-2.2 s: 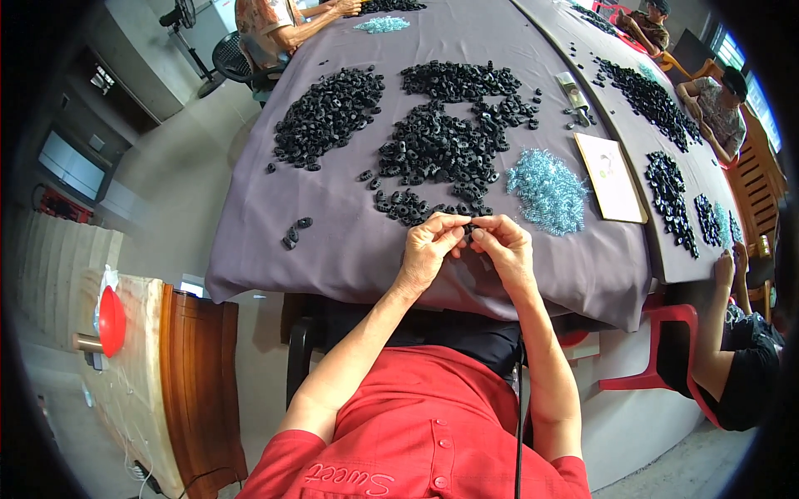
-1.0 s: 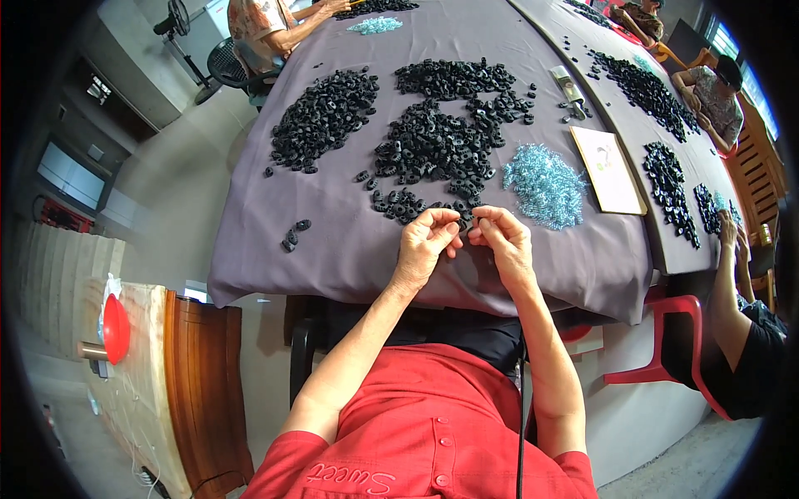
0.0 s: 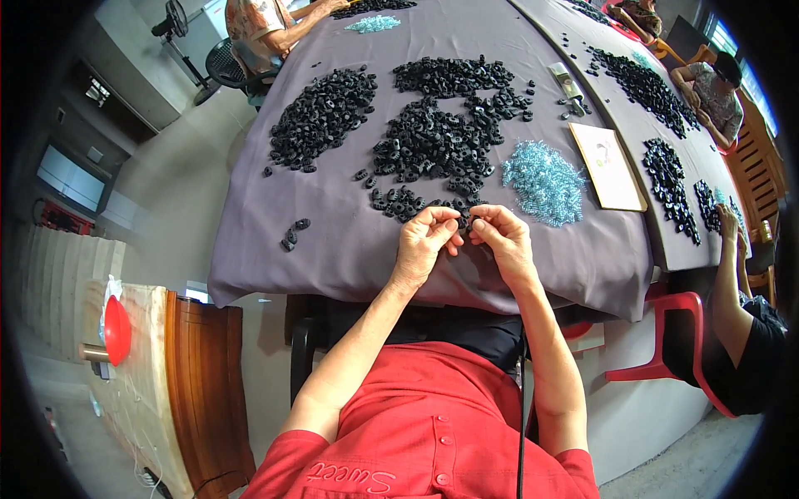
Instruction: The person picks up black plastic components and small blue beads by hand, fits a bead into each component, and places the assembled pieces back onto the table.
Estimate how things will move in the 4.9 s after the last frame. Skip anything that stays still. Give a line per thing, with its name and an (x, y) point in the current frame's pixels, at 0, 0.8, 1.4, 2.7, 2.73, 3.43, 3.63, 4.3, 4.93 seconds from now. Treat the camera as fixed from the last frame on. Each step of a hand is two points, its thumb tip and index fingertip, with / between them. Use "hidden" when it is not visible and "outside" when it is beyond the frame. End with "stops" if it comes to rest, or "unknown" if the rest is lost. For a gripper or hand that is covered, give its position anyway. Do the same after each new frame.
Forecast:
right hand: (476, 223)/(472, 212) (474, 222)/(469, 216) (466, 227)/(467, 226) (460, 229)/(463, 231) (460, 228)/(463, 230) (445, 251)/(451, 222) stops

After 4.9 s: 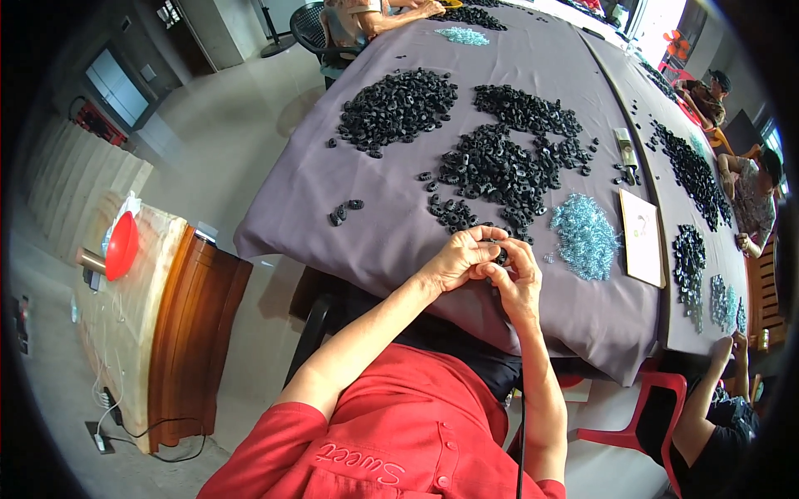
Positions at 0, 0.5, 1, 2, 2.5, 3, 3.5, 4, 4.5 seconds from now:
black plastic component: (501, 256) (502, 257) (501, 257) (488, 256) (346, 207) (348, 205) (346, 204) (351, 207) (356, 210)
left hand: (495, 248)/(504, 236) (494, 245)/(502, 233) (493, 249)/(501, 236) (485, 244)/(491, 236) (360, 206)/(354, 200) (353, 207)/(352, 197) (356, 208)/(351, 193) (402, 211)/(403, 202) (521, 257)/(521, 254)
right hand: (486, 266)/(498, 246) (487, 266)/(499, 244) (487, 264)/(496, 247) (491, 265)/(507, 234) (491, 262)/(495, 244) (508, 261)/(509, 251) (547, 260)/(550, 256) (559, 255)/(561, 251) (533, 253)/(529, 249)

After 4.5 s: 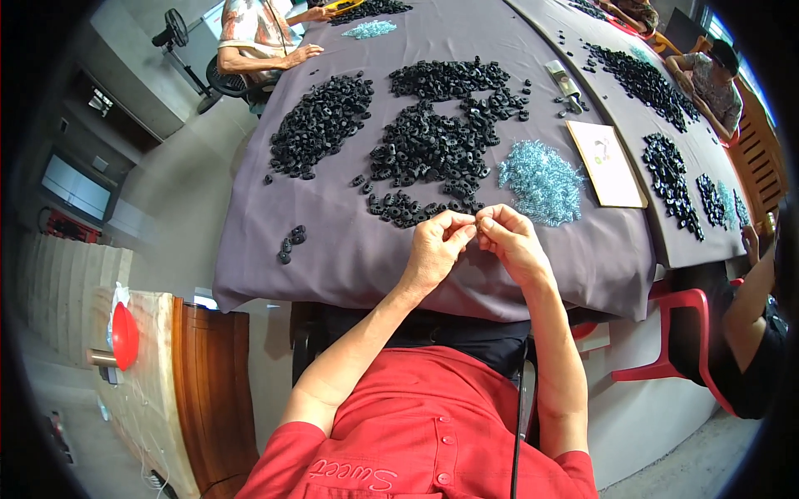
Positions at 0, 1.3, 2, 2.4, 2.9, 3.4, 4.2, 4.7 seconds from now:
small blue bead: hidden hidden (488, 217) (484, 222) (478, 223) (477, 224) (464, 225) (455, 228)
left hand: (473, 227)/(474, 224) (458, 215)/(461, 236) (433, 216)/(442, 228) (445, 248)/(443, 239) (420, 227)/(418, 223) (428, 204)/(421, 197) (447, 233)/(441, 227) (449, 238)/(446, 230)
right hand: (485, 218)/(480, 216) (522, 214)/(522, 205) (490, 216)/(489, 215) (483, 225)/(484, 223) (481, 224)/(481, 224) (480, 225)/(479, 224) (469, 227)/(468, 222) (462, 235)/(460, 229)

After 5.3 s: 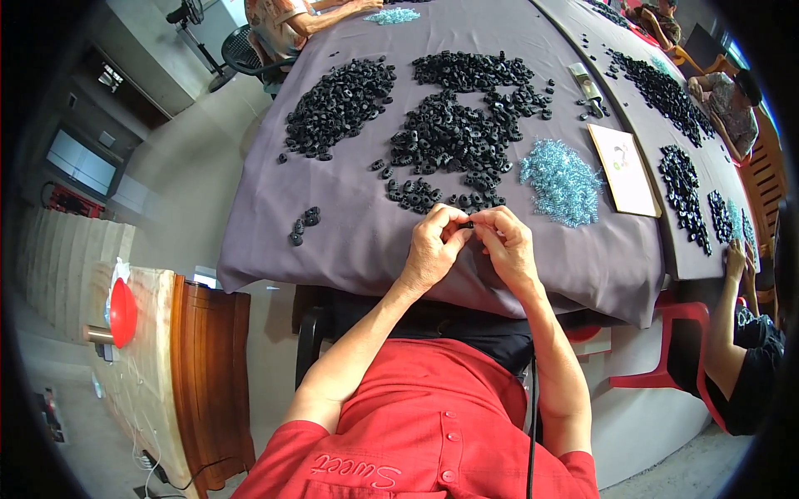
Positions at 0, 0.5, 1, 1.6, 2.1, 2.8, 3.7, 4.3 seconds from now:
black plastic component: (467, 225) (463, 222) (415, 207) (418, 202) (461, 214) (464, 221) (457, 223) (457, 224)
left hand: (467, 232)/(465, 222) (464, 228)/(460, 221) (417, 214)/(411, 208) (415, 204)/(417, 198) (455, 210)/(460, 202) (455, 215)/(457, 211) stops
right hand: (480, 226)/(474, 218) (475, 231)/(474, 223) (436, 191)/(435, 184) (475, 195)/(474, 198) (472, 227)/(467, 215) (469, 226)/(470, 223) (465, 228)/(464, 237) (464, 227)/(464, 236)

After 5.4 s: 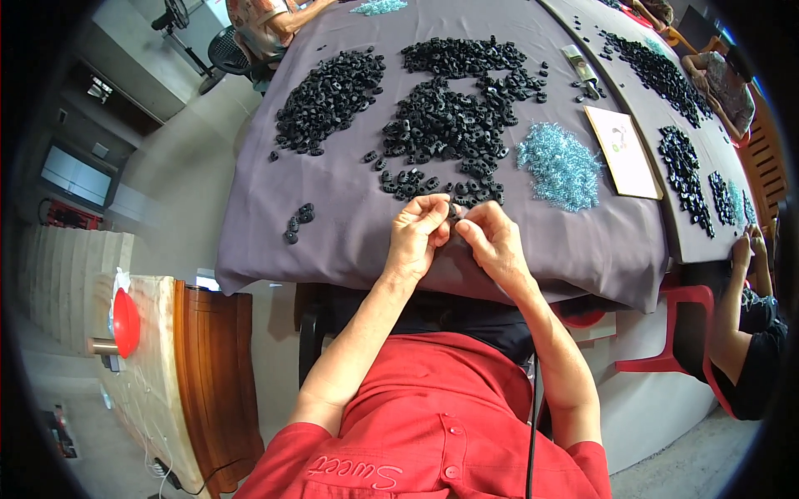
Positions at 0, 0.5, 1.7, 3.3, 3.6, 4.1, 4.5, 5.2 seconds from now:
black plastic component: (452, 211) (455, 215) (460, 220) stops
right hand: (460, 227)/(465, 217) (463, 221)/(460, 227) (455, 235)/(463, 211) (450, 237)/(456, 211) (450, 236)/(455, 212) (450, 235)/(454, 214) (449, 233)/(454, 214) (527, 198)/(530, 197)

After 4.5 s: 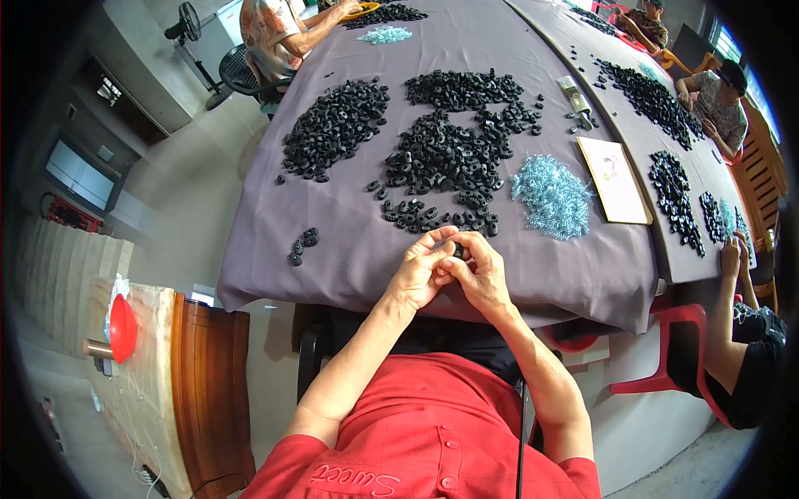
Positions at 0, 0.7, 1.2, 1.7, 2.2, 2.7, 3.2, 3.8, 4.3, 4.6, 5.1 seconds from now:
black plastic component: (458, 251) (454, 251) (452, 249) hidden hidden hidden (331, 239) stops
left hand: (450, 241)/(453, 230) (443, 242)/(451, 235) (439, 237)/(451, 235) (377, 235)/(373, 233) (338, 241)/(336, 229) (354, 232)/(349, 218) (407, 219)/(405, 215) (436, 212)/(431, 207) (453, 243)/(453, 229) (441, 228)/(438, 225) (437, 227)/(434, 233)
right hand: (445, 259)/(450, 242) (520, 227)/(522, 225) (529, 229)/(526, 220) (534, 224)/(535, 221) (532, 222)/(534, 219) (529, 224)/(533, 222) (524, 225)/(527, 223) (524, 227)/(527, 222) (501, 231)/(500, 224) (472, 247)/(469, 242) (462, 252)/(462, 245)

